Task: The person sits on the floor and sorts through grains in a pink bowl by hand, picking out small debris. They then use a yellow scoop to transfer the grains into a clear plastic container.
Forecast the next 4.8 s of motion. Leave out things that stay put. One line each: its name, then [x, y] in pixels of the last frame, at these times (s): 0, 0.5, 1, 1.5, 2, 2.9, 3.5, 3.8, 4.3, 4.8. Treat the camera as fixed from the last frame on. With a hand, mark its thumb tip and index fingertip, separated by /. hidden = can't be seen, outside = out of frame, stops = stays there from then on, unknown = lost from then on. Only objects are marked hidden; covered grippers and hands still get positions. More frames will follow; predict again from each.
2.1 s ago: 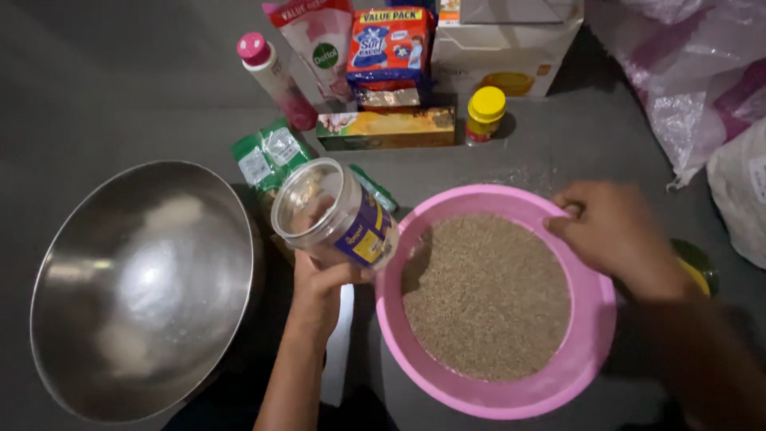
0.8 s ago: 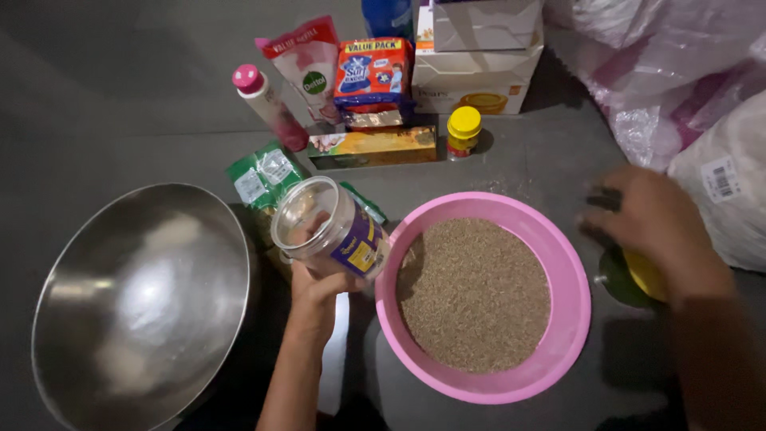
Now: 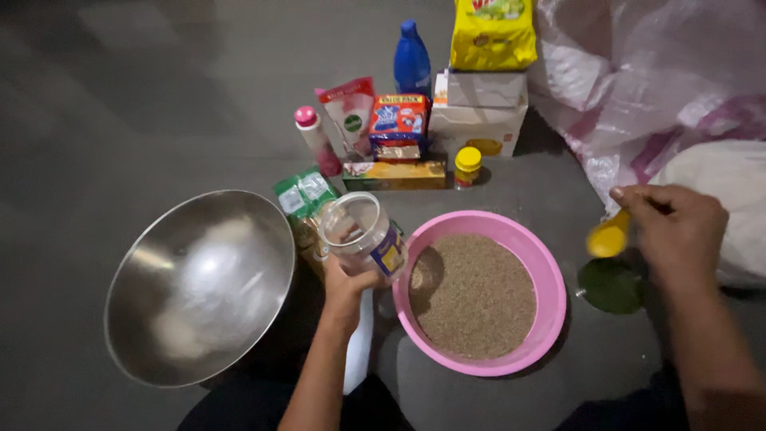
clear plastic jar with purple label: [364, 236] [375, 289] [364, 286] [368, 277] [381, 280] [400, 283] [417, 282] [410, 279] stops
yellow plastic scoop: [614, 230] [526, 285] [522, 270] [508, 264] [500, 266] [490, 269] [484, 236] [447, 254] [493, 242] [516, 264]
left hand: [381, 280]/[359, 227] [398, 344]/[371, 270] [393, 326]/[353, 267] [390, 313]/[353, 263] [403, 326]/[370, 262] [410, 325]/[390, 263] [416, 327]/[388, 259] [414, 326]/[393, 263] [416, 325]/[391, 258] [417, 332]/[394, 266]
right hand: [618, 196]/[626, 203] [557, 281]/[558, 281] [554, 278]/[557, 281] [531, 277]/[536, 276] [519, 284]/[518, 285] [531, 278]/[530, 286] [544, 259]/[542, 262] [488, 296]/[489, 288] [544, 264]/[542, 264] [533, 272]/[541, 272]

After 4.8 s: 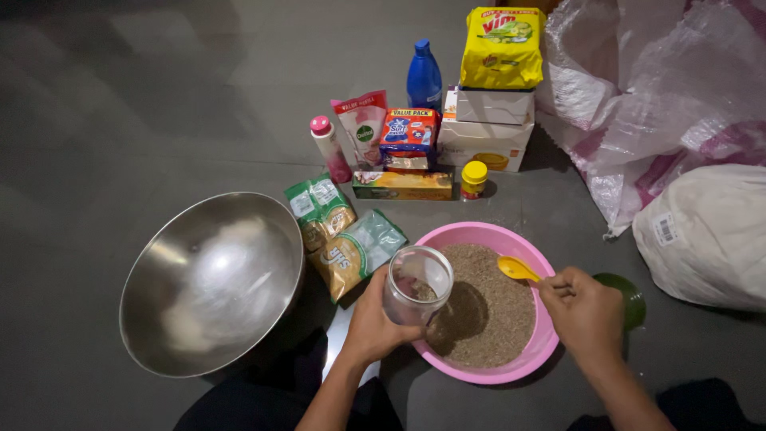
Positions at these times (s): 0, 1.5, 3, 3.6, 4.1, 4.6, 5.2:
clear plastic jar with purple label: [418, 286] [391, 277] stops
yellow plastic scoop: [524, 273] [493, 244] [499, 234] [504, 271] [506, 274] [493, 273] [447, 257]
left hand: [424, 335]/[403, 269] [413, 320]/[378, 256] [415, 323]/[380, 260] stops
right hand: [541, 282]/[548, 283] [539, 261]/[539, 260] [531, 262]/[538, 266] [525, 283]/[528, 283] [536, 283]/[536, 286] [530, 288]/[529, 287] [495, 276]/[493, 274]

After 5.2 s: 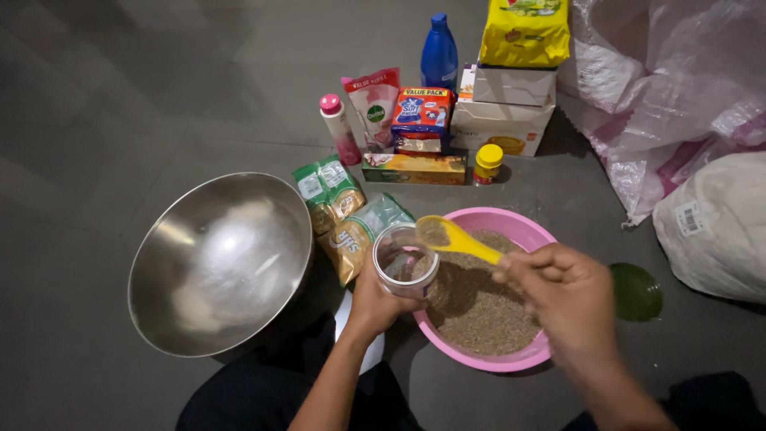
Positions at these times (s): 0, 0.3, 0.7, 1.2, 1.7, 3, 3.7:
yellow plastic scoop: [461, 242] [446, 250] [443, 250] [509, 227] [529, 265] [463, 241] [503, 231]
right hand: [511, 262]/[509, 260] [479, 286]/[482, 288] [475, 296]/[482, 292] [551, 253]/[553, 255] [555, 263]/[560, 259] [512, 261]/[511, 255] [542, 261]/[549, 251]

